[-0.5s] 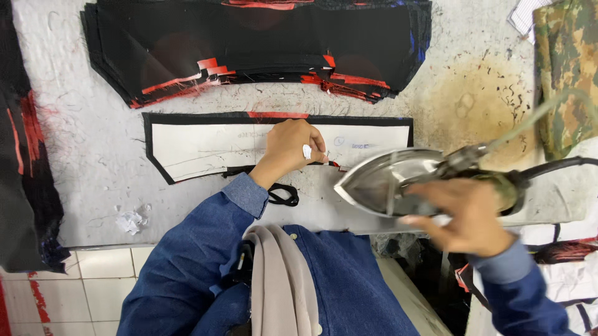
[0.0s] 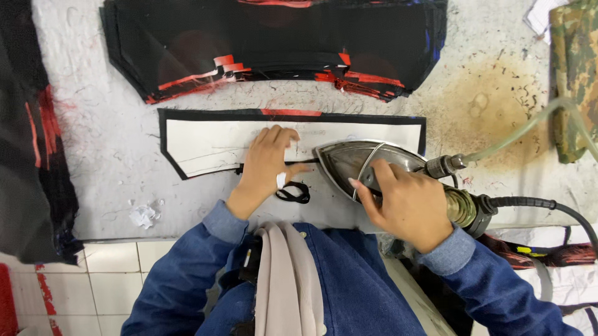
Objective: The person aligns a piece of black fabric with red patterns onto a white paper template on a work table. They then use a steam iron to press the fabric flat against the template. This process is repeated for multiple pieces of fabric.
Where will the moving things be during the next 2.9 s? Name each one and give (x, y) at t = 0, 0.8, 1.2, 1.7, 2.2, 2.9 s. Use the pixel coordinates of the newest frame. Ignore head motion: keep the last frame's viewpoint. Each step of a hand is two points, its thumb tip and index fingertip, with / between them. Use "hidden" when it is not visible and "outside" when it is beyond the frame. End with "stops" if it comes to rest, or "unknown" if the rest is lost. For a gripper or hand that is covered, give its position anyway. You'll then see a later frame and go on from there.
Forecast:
steam iron: (392, 177) (378, 180) (368, 170) (373, 162) (361, 174) (355, 157)
thread snips with black cord: (288, 191) (288, 191) (277, 197) (261, 209) stops
left hand: (307, 170)/(298, 141) (300, 157)/(291, 143) (267, 182)/(265, 178) (288, 161)/(277, 155) (282, 155)/(271, 148) (260, 161)/(246, 148)
right hand: (357, 186)/(376, 169) (346, 200)/(355, 178) (330, 180)/(354, 166) (350, 159)/(375, 148) (328, 206)/(341, 181) (327, 160)/(354, 145)

